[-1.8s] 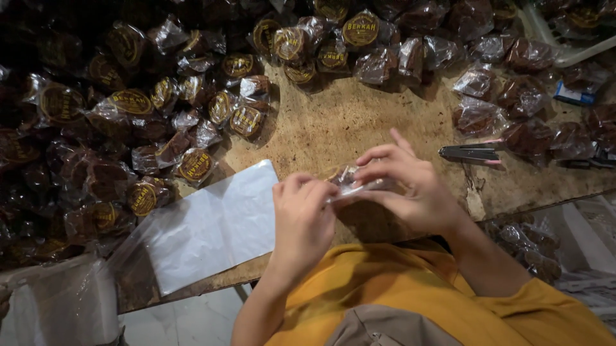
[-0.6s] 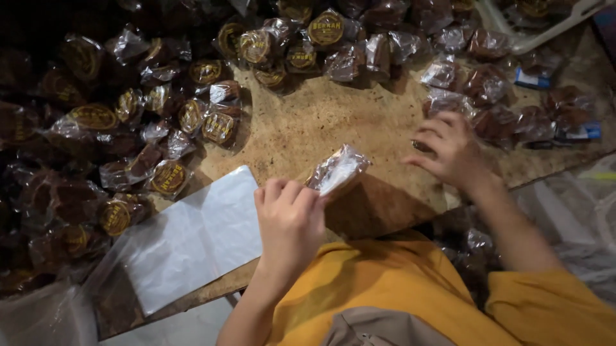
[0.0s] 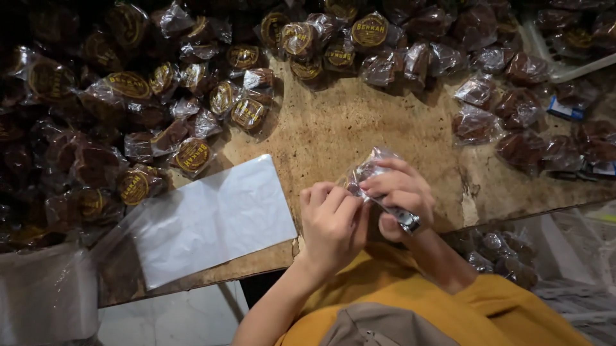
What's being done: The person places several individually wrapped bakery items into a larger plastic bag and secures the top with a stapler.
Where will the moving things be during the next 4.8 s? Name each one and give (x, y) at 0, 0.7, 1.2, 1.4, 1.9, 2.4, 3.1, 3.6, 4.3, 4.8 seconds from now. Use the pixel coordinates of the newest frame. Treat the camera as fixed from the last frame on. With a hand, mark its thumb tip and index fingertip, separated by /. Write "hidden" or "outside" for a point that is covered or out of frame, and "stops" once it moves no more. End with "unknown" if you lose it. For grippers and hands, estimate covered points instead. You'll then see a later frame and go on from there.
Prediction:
pink and grey stapler: (398, 215) (376, 232) (453, 184) (430, 182) (390, 237) (404, 245) (383, 235) (369, 233) (375, 231) (365, 235)
clear bag filled with wrapped cakes: (368, 179) (366, 191) (338, 175) (337, 188) (335, 183) stops
left hand: (368, 198)/(360, 208) (359, 223)/(332, 194) (339, 203)/(317, 181) (326, 186)/(295, 174) (385, 239)/(384, 226) (380, 259)/(378, 210) (390, 241)/(387, 231) (371, 227)/(374, 229) (370, 226)/(369, 231) (370, 230)/(368, 233)
right hand: (381, 222)/(385, 206) (367, 244)/(363, 224) (471, 139)/(458, 170) (449, 158)/(427, 159) (393, 240)/(385, 228) (448, 204)/(449, 200) (398, 194)/(396, 199) (427, 238)/(419, 234) (569, 178)/(582, 174) (545, 179)/(567, 177)

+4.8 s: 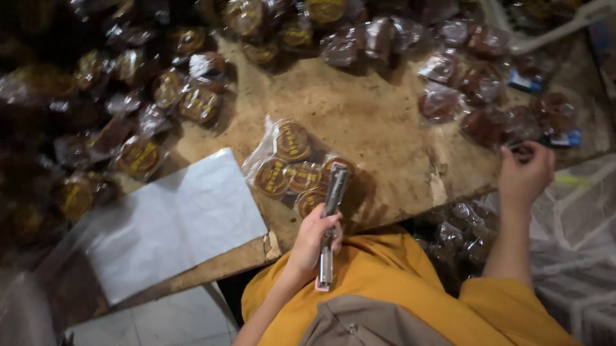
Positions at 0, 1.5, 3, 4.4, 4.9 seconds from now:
strip of staples: (521, 152) (335, 196) (332, 194) (323, 196) (322, 194)
left hand: (337, 218)/(336, 221) (339, 219)/(347, 202) (331, 210)/(338, 189) (326, 206)/(332, 186) (326, 206)/(331, 184)
right hand: (505, 149)/(525, 146) (338, 206)/(338, 192) (333, 202)/(335, 189) (330, 203)/(327, 198) (327, 202)/(326, 200)

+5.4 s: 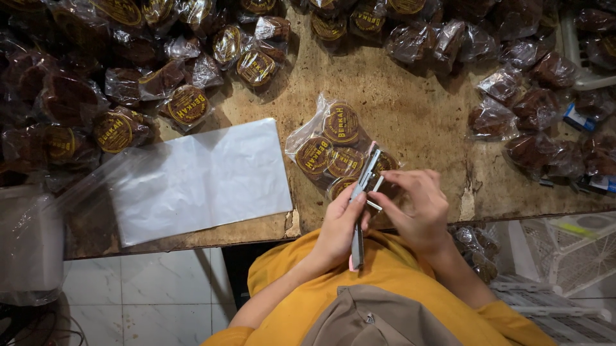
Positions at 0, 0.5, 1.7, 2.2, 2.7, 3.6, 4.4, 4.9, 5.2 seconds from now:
pink and grey stapler: (360, 205) (355, 205) (365, 207) (368, 210) (368, 209) (372, 211) (369, 209) (369, 212) (377, 217)
strip of staples: (378, 184) hidden (462, 168) stops
left hand: (362, 197)/(372, 181) (354, 195)/(370, 181) (368, 200)/(376, 180) (370, 203)/(378, 184) (375, 204)/(383, 183) (377, 206)/(385, 187) (374, 202)/(384, 185) (375, 207)/(384, 189) (381, 213)/(391, 196)
right hand: (373, 193)/(386, 176) (430, 170)/(437, 166) (376, 200)/(383, 193) (384, 196)/(392, 179) (377, 201)/(382, 191) (387, 192)/(392, 186) (393, 197)/(397, 198) (381, 202)/(391, 193) (381, 214)/(418, 153)

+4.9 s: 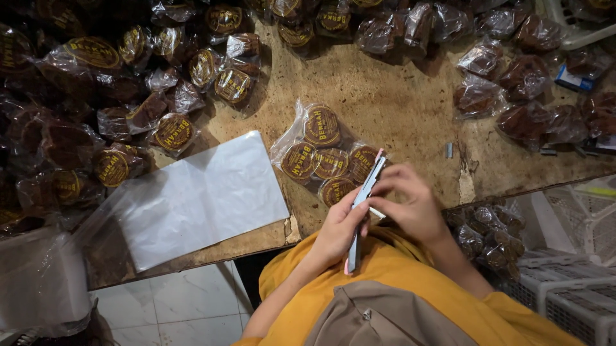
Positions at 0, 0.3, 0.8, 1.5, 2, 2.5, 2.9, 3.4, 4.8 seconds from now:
pink and grey stapler: (360, 209) (367, 213) (358, 213) (366, 209) (374, 191) (306, 191) (293, 184) (329, 176) (472, 152)
clear bag filled with wrapped cakes: (325, 158) (325, 158) (325, 158) (325, 158) (325, 158) (322, 158) (415, 176) hidden hidden
left hand: (364, 203)/(372, 183) (371, 208)/(380, 189) (360, 202)/(379, 193) (362, 199)/(383, 192) (328, 206)/(367, 197) (312, 215)/(311, 196) (305, 204)/(300, 197) (340, 199)/(324, 180) (269, 189)/(240, 176)
right hand: (368, 197)/(376, 187) (371, 209)/(398, 143) (448, 146)/(453, 146) (383, 188)/(408, 142) (367, 223)/(388, 198) (316, 191)/(345, 132) (416, 208)/(427, 171) (551, 193)/(542, 171) (520, 161)/(514, 150)

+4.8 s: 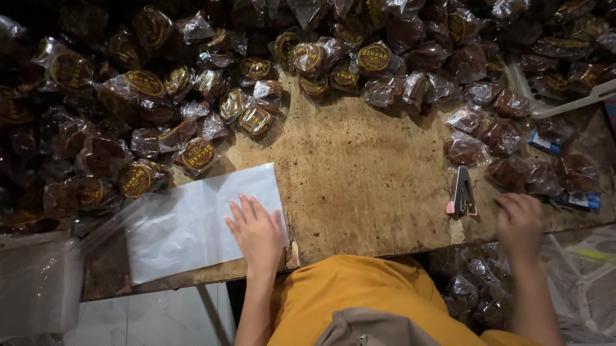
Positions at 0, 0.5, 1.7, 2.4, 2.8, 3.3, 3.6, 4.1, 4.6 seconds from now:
clear plastic bag: (202, 223) (202, 223) (165, 217) (268, 175) (267, 188) (282, 171) (276, 138) (268, 138) (264, 144)
wrapped brown cake with gold label: (414, 91) (414, 91) (431, 100) (374, 139) (357, 213) (330, 205) (329, 172) (286, 176) hidden
left hand: (275, 211)/(250, 197) (254, 214)/(239, 199) (189, 217)/(182, 226) (322, 202)/(328, 182) (327, 201)/(316, 200) (307, 208)/(312, 181) (324, 198)/(342, 181) (328, 205)/(329, 165) (320, 178)/(312, 149)
right hand: (504, 207)/(498, 197) (459, 117)/(442, 78) (429, 90)/(451, 106) (366, 151)/(369, 125) (373, 191)/(336, 192) (330, 195)/(325, 186) (340, 158)/(326, 163) (356, 99)/(343, 96) outside

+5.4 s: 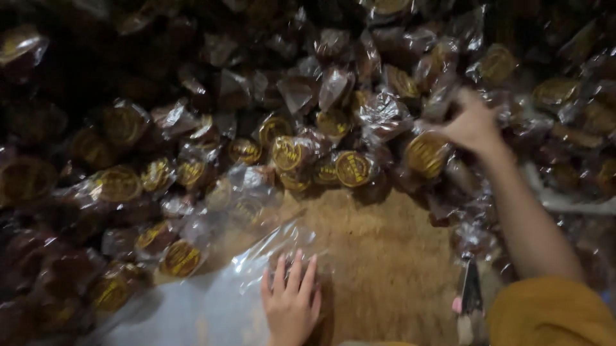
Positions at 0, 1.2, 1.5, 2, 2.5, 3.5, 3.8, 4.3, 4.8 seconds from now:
clear plastic bag: (268, 240) (278, 252) (269, 259) (268, 258) (277, 279) (272, 299) (273, 294) (273, 283) (274, 290)
wrapped brown cake with gold label: hidden hidden hidden hidden hidden (283, 336) (283, 321) (281, 322) (279, 327)
wrapped brown cake with gold label: hidden (345, 256) (345, 256) (351, 244) (347, 241) (400, 292) (379, 307) (338, 278) hidden
wrapped brown cake with gold label: hidden (409, 179) (397, 229) (394, 261) stops
left hand: (318, 280)/(317, 256) (322, 286)/(316, 270) (310, 288)/(306, 270) (315, 295)/(302, 273) outside/(302, 304) outside/(312, 320) (303, 319)/(306, 300) (327, 322)/(319, 291) (344, 303)/(340, 287)
right hand: (419, 121)/(449, 98) (436, 122)/(442, 116) (436, 186)/(436, 158) (360, 319)/(360, 312) (358, 293)/(340, 275) outside/(402, 337) outside/(363, 335) (348, 303)/(338, 291) (329, 310)/(334, 283)

